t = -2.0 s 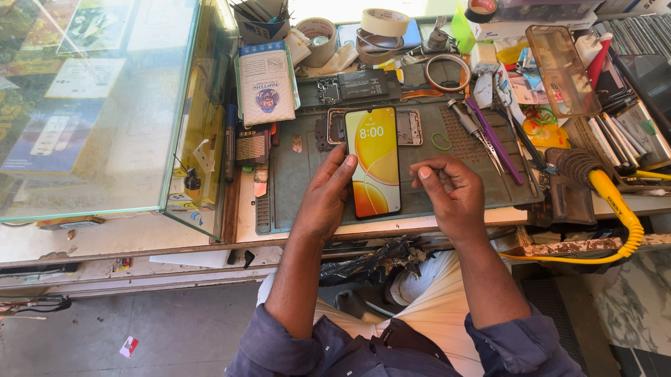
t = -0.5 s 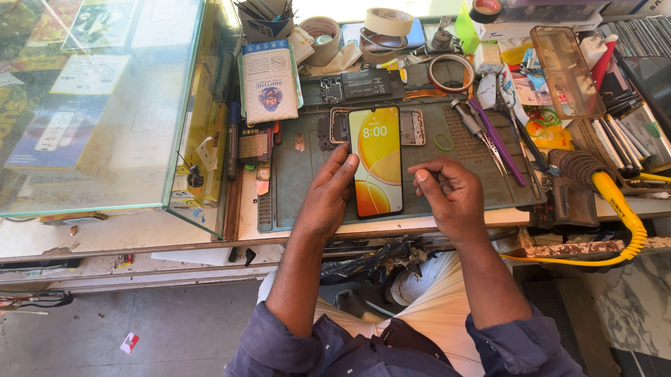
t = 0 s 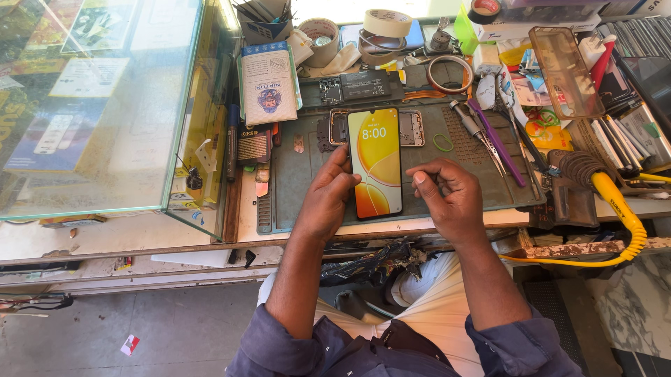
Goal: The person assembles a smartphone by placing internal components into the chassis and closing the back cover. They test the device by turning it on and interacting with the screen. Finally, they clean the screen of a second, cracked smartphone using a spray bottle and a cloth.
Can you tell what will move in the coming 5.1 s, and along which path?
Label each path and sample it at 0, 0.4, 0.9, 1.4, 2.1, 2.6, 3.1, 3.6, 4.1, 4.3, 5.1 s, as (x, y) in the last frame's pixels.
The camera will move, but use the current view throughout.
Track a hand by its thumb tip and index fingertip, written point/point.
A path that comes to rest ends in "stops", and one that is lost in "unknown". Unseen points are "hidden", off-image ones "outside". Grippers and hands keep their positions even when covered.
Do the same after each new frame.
left hand: (357, 177)/(361, 140) (353, 182)/(361, 140) (352, 182)/(360, 139) (351, 183)/(359, 140) (353, 180)/(358, 136) (353, 182)/(362, 135) (352, 182)/(358, 136) (359, 176)/(361, 137) (358, 171)/(361, 135) (356, 166)/(358, 136) (390, 193)/(351, 124)
right hand: (416, 177)/(411, 175) (416, 176)/(411, 174) (416, 177)/(411, 175) (415, 176)/(410, 176) (415, 175)/(409, 175) (415, 175)/(411, 176) (416, 175)/(411, 176) (377, 205)/(398, 157) (391, 182)/(401, 160) (393, 179)/(402, 161) (391, 176)/(384, 163)

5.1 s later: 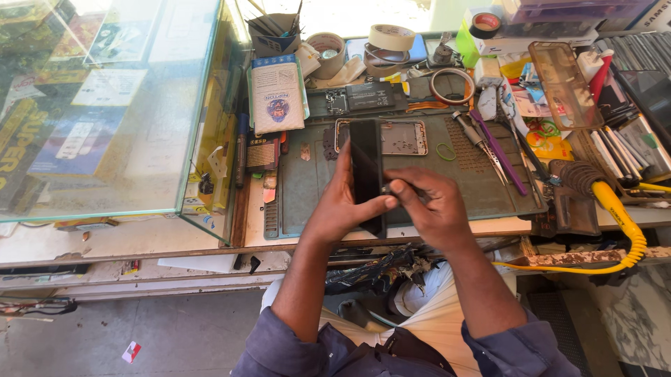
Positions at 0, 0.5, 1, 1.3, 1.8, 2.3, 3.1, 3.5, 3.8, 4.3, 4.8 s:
smartphone without back cover: (367, 176) (352, 179) (373, 182) (378, 186) (381, 186) (386, 187) (376, 189) (376, 189) (374, 188) (378, 189) (382, 189)
left hand: (393, 203)/(355, 136) (356, 194)/(367, 141) (389, 209)/(371, 142) (395, 217)/(373, 139) (399, 219)/(373, 137) (399, 221)/(374, 138) (380, 209)/(387, 154) (379, 209)/(389, 153) (375, 208)/(394, 158) (390, 220)/(375, 148) (397, 218)/(372, 140)
right hand: (393, 186)/(387, 174) (368, 191)/(366, 155) (392, 191)/(388, 162) (395, 200)/(394, 169) (397, 202)/(396, 172) (401, 205)/(402, 174) (388, 191)/(389, 171) (386, 190)/(387, 171) (384, 190)/(388, 172) (393, 197)/(398, 171) (398, 196)/(401, 170)

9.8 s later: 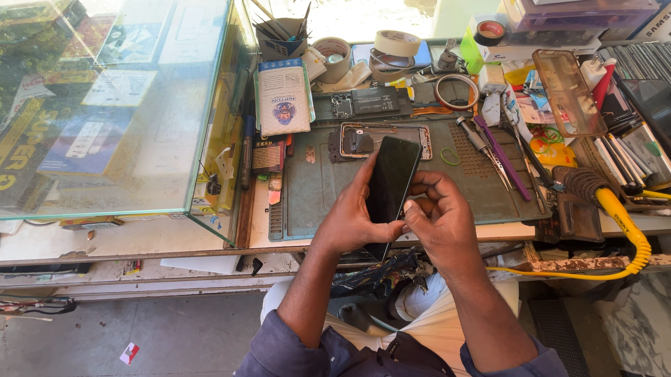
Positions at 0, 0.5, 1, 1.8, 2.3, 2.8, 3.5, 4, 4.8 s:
smartphone without back cover: (390, 195) (392, 195) (390, 194) (389, 194) (389, 194) (389, 193) (379, 179) (392, 177) (389, 184)
left hand: (404, 226)/(379, 147) (405, 227)/(382, 147) (403, 226)/(380, 149) (403, 225)/(379, 147) (404, 226)/(378, 147) (405, 227)/(378, 148) (376, 176)/(356, 139) (358, 183)/(355, 163) (367, 211)/(343, 168)
right hand: (406, 204)/(409, 178) (408, 206)/(409, 179) (405, 204)/(407, 178) (404, 204)/(403, 183) (406, 204)/(405, 183) (405, 202)/(404, 181) (391, 213)/(400, 176) (431, 192)/(430, 180) (416, 209)/(411, 197)

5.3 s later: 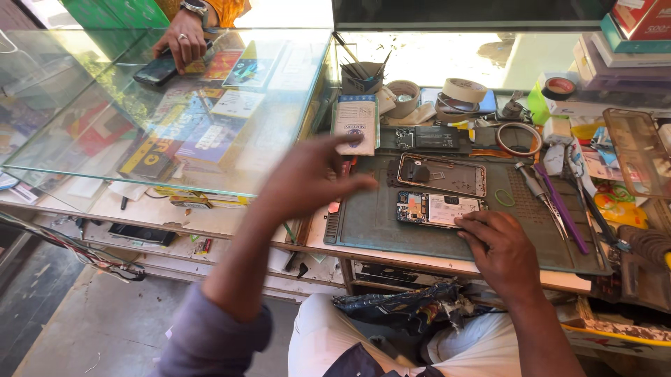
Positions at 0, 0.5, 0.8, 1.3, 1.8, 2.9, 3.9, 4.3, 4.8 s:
green smartphone: (165, 67) (172, 70) (199, 95) (207, 116) (432, 266) (436, 298) (426, 340) (433, 356) (439, 318)
black phone case: (165, 72) (174, 76) (201, 99) (208, 121) (428, 272) (431, 307) (421, 351) (428, 365) (474, 344)
left hand: (372, 188)/(358, 140) (181, 95)/(152, 88) (199, 104)/(145, 82) (218, 137)/(190, 122) (417, 319)/(397, 230) (432, 333)/(412, 276) outside/(418, 318) outside/(438, 326) (431, 369)/(430, 293)
right hand: (461, 236)/(458, 222) (460, 235)/(457, 221) (458, 232)/(464, 219) (470, 226)/(474, 217) (462, 292)/(447, 276) (459, 317)/(451, 299) (459, 359)/(439, 335) (469, 366)/(449, 344) (476, 327)/(465, 306)

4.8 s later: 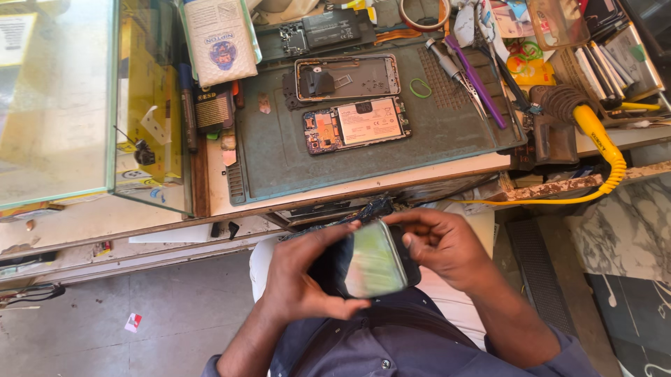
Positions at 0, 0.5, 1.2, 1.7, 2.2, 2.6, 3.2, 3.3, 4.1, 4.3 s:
green smartphone: (354, 264) (226, 220) (260, 243) (295, 251) (377, 243) (372, 225) (351, 251) (353, 253) (360, 261) (363, 263)
black phone case: (404, 262) (369, 244) (103, 59) (48, 93) (48, 93) (48, 93) hidden hidden hidden hidden
black and orange cable connector: hidden hidden hidden hidden hidden hidden hidden hidden (518, 188) (469, 183)
left hand: (364, 307)/(348, 228) (200, 249)/(241, 173) (211, 236)/(283, 204) (307, 249)/(298, 205) (324, 206)/(355, 199) (364, 240)/(371, 213) (344, 242)/(361, 213) (346, 243)/(366, 215) (347, 237)/(379, 223) (351, 240)/(382, 224)
right hand: (405, 241)/(391, 222) (426, 224)/(413, 205) (200, 64)/(196, 22) (198, 136)/(203, 96) (410, 219)/(404, 196) (409, 236)/(417, 215) (506, 181)/(518, 172) (507, 184)/(512, 174) (524, 188)/(538, 188) (473, 202)/(490, 183)

